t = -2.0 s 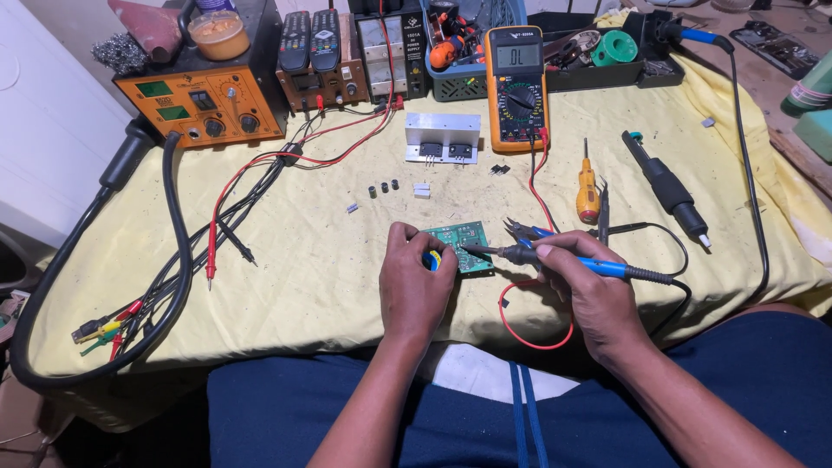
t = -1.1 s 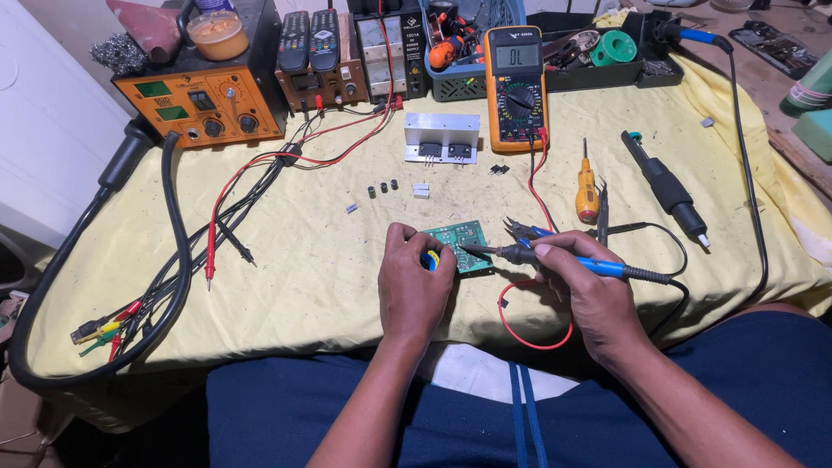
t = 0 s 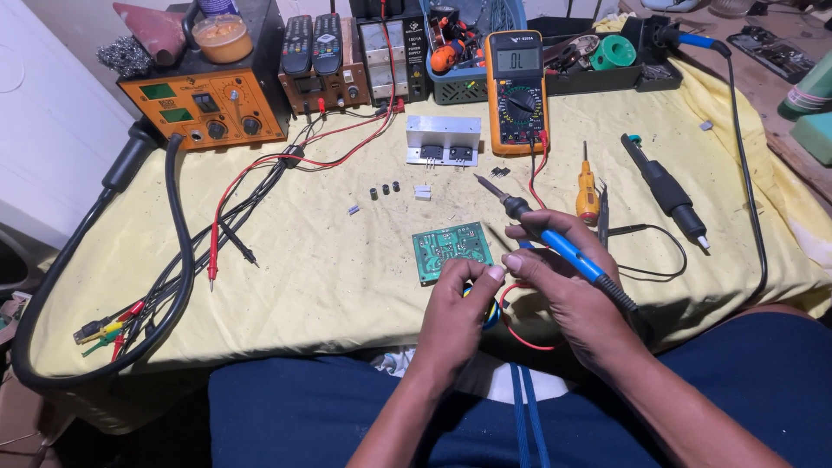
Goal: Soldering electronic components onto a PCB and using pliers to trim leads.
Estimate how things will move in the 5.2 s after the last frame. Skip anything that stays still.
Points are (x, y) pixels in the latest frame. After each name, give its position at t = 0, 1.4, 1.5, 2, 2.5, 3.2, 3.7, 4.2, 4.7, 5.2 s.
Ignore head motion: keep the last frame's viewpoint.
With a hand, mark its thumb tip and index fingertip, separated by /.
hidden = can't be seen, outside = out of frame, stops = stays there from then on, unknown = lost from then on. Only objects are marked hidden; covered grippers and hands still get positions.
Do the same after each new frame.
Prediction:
green circuit board: (452, 251) (456, 250) (456, 250) (455, 253) (458, 246) (459, 242) (485, 240) (492, 247) stops
blue-handled soldering iron: (556, 243) (511, 262) (510, 263) (511, 264) (526, 258) (531, 253) (566, 214) (549, 219) (550, 210) (546, 208)
small yellow and blue solder wire spool: (485, 309) hidden hidden hidden (411, 241) (401, 245) (420, 250) (426, 253) (418, 251) (424, 244)
left hand: (500, 268)/(495, 285) (444, 249)/(423, 234) (446, 249)/(423, 237) (446, 249)/(423, 240) (452, 243)/(429, 230) (441, 236)/(417, 221) (462, 231)/(454, 224) (467, 234)/(460, 225) (464, 234)/(454, 218) (464, 225)/(457, 208)
right hand: (507, 257)/(525, 218) (490, 275)/(483, 247) (490, 274)/(486, 246) (488, 275)/(486, 248) (489, 265)/(495, 238) (490, 265)/(500, 235) (528, 214)/(537, 195) (509, 225)/(516, 204) (499, 228)/(516, 198) (501, 232)/(512, 199)

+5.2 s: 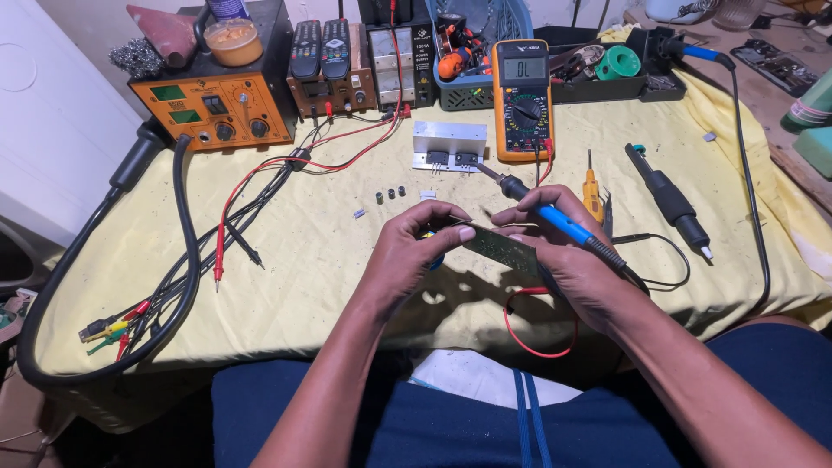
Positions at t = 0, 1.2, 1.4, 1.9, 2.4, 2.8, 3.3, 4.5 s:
green circuit board: (501, 250) (509, 237) (509, 237) (508, 242) (458, 246) stops
blue-handled soldering iron: (554, 217) (564, 205) (562, 207) (562, 210) (595, 214) (587, 233) (572, 258) (553, 281)
small yellow and blue solder wire spool: (432, 250) (446, 240) (446, 240) (446, 245) (432, 250) (421, 254) (408, 259) (416, 265)
left hand: (472, 232)/(465, 215) (490, 216)/(481, 208) (492, 214)/(482, 205) (488, 222)/(480, 220) (423, 230)/(426, 238) (427, 232)/(425, 237) (413, 235)/(415, 242) (435, 256)/(434, 254)
right hand: (508, 240)/(520, 207) (520, 222)/(545, 192) (518, 226)/(540, 195) (517, 234)/(540, 198) (577, 194)/(566, 173) (569, 223)/(559, 196) (552, 246)/(538, 225) (523, 269)/(510, 254)

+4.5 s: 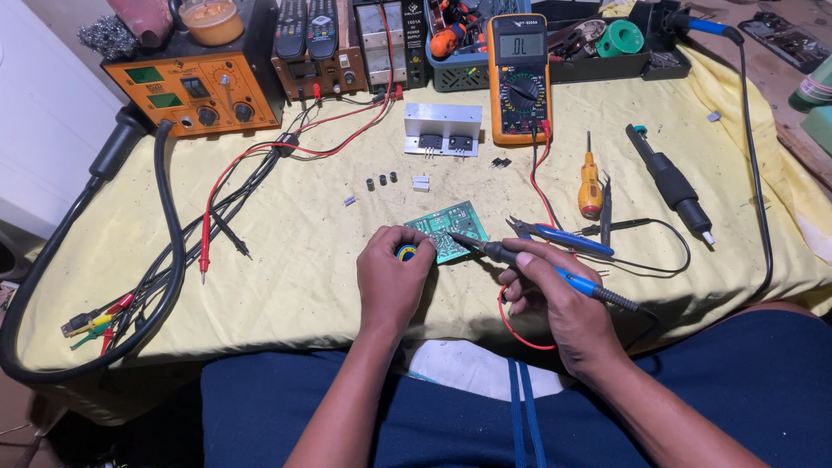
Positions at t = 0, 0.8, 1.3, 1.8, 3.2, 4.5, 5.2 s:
small yellow and blue solder wire spool: (407, 254) (406, 252) (389, 250) (410, 253) stops
left hand: (427, 244)/(426, 241) (425, 240)/(427, 239) (414, 230)/(416, 231) (432, 238)/(434, 243) stops
right hand: (517, 257)/(505, 242) (517, 256)/(503, 241) (535, 253)/(515, 236) (533, 255)/(511, 240) (524, 257)/(509, 241) (524, 257)/(503, 244) (516, 260)/(501, 244)

